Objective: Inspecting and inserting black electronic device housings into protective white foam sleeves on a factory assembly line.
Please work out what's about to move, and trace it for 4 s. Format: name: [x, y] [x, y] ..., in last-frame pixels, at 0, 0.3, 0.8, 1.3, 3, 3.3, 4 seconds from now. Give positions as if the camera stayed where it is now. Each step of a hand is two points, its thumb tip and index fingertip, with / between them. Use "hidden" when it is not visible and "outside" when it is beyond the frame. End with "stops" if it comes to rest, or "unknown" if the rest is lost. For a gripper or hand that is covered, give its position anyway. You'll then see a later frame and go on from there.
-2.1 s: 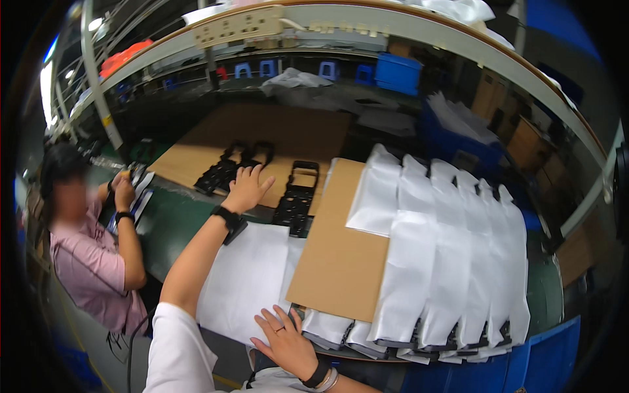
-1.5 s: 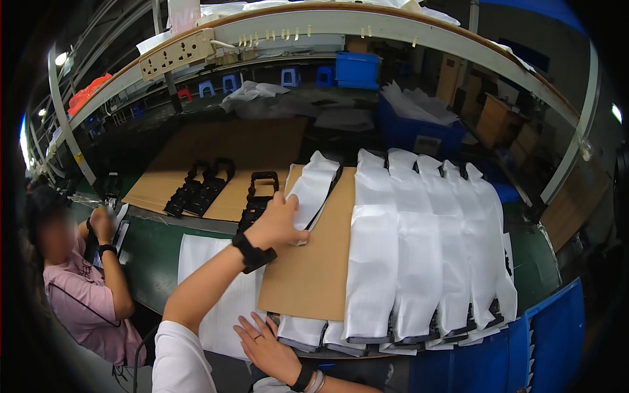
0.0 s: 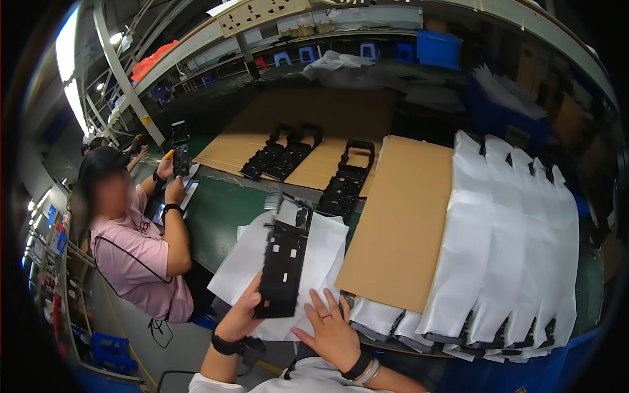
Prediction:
black plastic device housing: [285, 257] [307, 274] [307, 246] [327, 227] [326, 160] stops
white foam sleeve: [258, 257] [258, 257] [258, 257] [258, 257] [258, 257] [295, 269] [276, 283]
left hand: [257, 295]/[279, 272] [245, 338]/[302, 316] [252, 261]/[330, 252] [310, 266]/[326, 239] [319, 188]/[314, 170] [263, 258]/[256, 225] [250, 290]/[252, 271]
right hand: [297, 330]/[307, 308] [301, 337]/[303, 311] [306, 327]/[314, 306] [304, 329]/[311, 306] [304, 320]/[305, 295] [313, 321]/[308, 295] [306, 321]/[309, 294]

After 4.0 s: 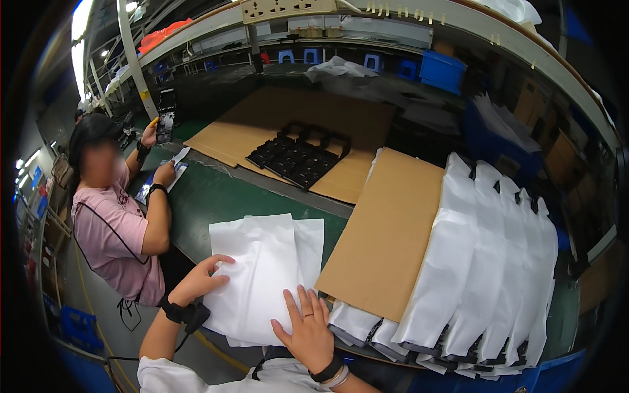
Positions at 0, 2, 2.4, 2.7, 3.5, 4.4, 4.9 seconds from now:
white foam sleeve: [255, 278] [306, 291] [306, 291] hidden hidden hidden hidden
black plastic device housing: hidden [378, 180] [374, 174] [300, 256] [293, 259] [259, 254] [291, 242]
white foam sleeve: [459, 183] [371, 173] [369, 167] [294, 246] [266, 247] [227, 255] [227, 255]
left hand: [227, 282]/[231, 263] [372, 184]/[361, 167] [352, 169]/[360, 155] [271, 259]/[271, 236] [239, 283]/[235, 277] [193, 306]/[255, 286] [217, 278]/[300, 263]
right hand: [282, 320]/[288, 293] [283, 315]/[280, 291] [287, 314]/[286, 290] [289, 314]/[303, 288] [289, 315]/[301, 295] [291, 322]/[295, 311] [292, 321]/[293, 301]

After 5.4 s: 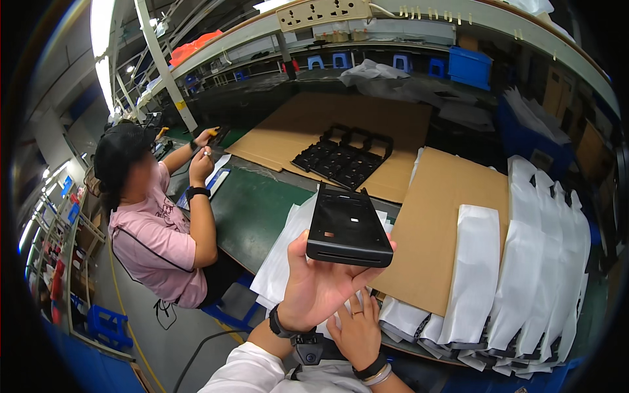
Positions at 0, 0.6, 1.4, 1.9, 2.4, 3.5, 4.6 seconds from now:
black plastic device housing: [347, 224] [393, 165] [371, 163] stops
black plastic device housing: hidden hidden hidden [454, 313] [414, 215] [347, 243] [359, 232]
white foam sleeve: [472, 273] [472, 273] [474, 274] [428, 278] [368, 246] [354, 223] [354, 223]
left hand: [297, 223]/[364, 219] [383, 204]/[382, 182] [462, 266]/[482, 251] [405, 263]/[430, 244] [339, 242]/[336, 233] [324, 277]/[324, 238] [327, 278]/[330, 264]

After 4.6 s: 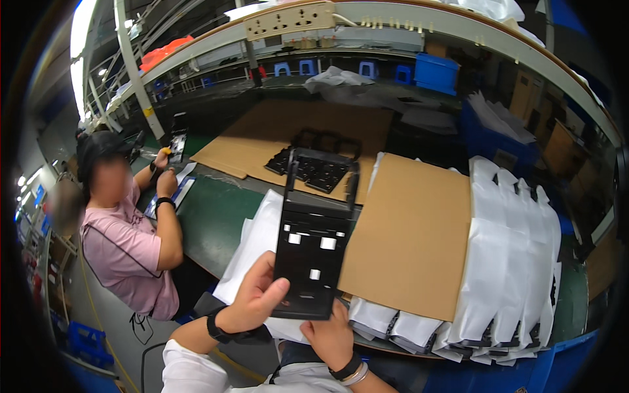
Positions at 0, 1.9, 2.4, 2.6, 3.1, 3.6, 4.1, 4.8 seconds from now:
black plastic device housing: hidden hidden hidden hidden [448, 284] [458, 279] [454, 255] [303, 261]
white foam sleeve: [484, 280] [476, 279] [453, 272] [463, 286] [416, 285] [409, 265] [398, 253] [290, 247]
left hand: [287, 281]/[289, 268] [464, 250]/[465, 236] [412, 247]/[444, 212] [439, 281]/[481, 262] [402, 280]/[429, 264] [384, 288]/[405, 242] [379, 263]/[381, 231] [303, 318]/[315, 294]
right hand: [306, 323]/[310, 307] [292, 327]/[292, 299] [274, 316]/[278, 297] [272, 312]/[277, 289] [281, 302]/[285, 292] [287, 323]/[294, 299] [299, 323]/[295, 302] [298, 319]/[307, 294]

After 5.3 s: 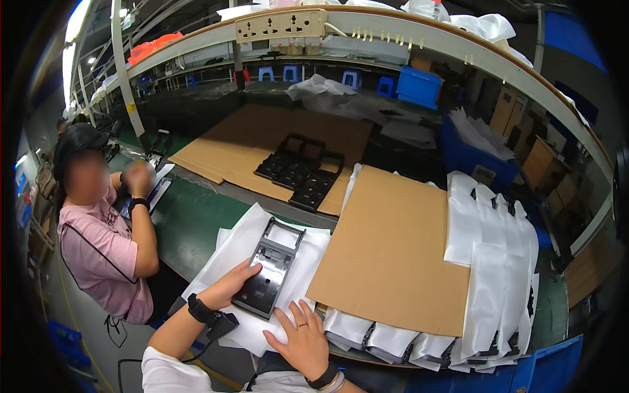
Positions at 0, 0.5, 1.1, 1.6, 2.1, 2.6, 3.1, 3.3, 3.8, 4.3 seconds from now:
black plastic device housing: [269, 269] [277, 257] [269, 237] [346, 191] [328, 191] stops
left hand: [262, 266]/[268, 265] [259, 281]/[263, 249] [249, 230]/[268, 216] [357, 207]/[361, 187] [466, 273]/[478, 277] [373, 380]/[386, 380] [368, 379]/[385, 378] [366, 382]/[387, 382] [362, 389]/[388, 388] [422, 351]/[441, 334]
right hand: [268, 331]/[283, 313] [287, 333]/[287, 311] [282, 331]/[285, 308] [283, 333]/[288, 309] [280, 336]/[292, 310] [287, 329]/[285, 307] [282, 332]/[285, 306] [282, 332]/[285, 306] [281, 333]/[283, 307] [276, 337]/[278, 316]

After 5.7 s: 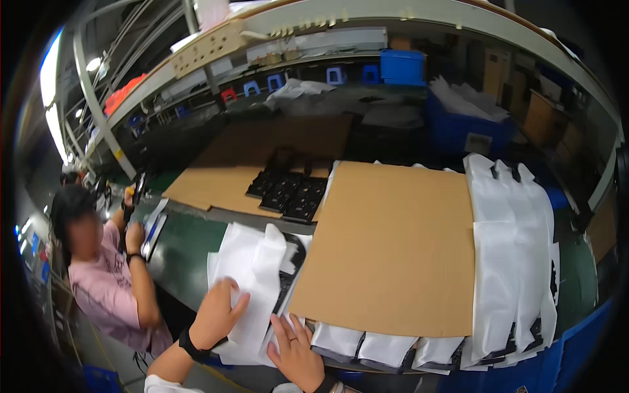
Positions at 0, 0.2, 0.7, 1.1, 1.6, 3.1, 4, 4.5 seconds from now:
black plastic device housing: [290, 270] [290, 282] [276, 284] [254, 270] [242, 275] [227, 189] [225, 195] [225, 195]
white foam sleeve: [258, 285] [268, 268] [243, 281] stops
black housing in white foam sleeve: [494, 287] [494, 287] [494, 287] [494, 287] [494, 287] [494, 287] [459, 291] [417, 300]
left hand: [253, 306]/[238, 287] [279, 331]/[266, 293] [264, 334]/[259, 303] [231, 303]/[241, 279] [194, 313]/[246, 294] [226, 199]/[218, 189] [439, 313]/[462, 298] [373, 312]/[398, 267]
right hand: [273, 345]/[275, 321] [276, 343]/[275, 321] [276, 344]/[279, 324] [271, 344]/[281, 325] [270, 344]/[281, 324] [267, 351]/[266, 328] [284, 347]/[285, 329] [285, 354]/[281, 330]

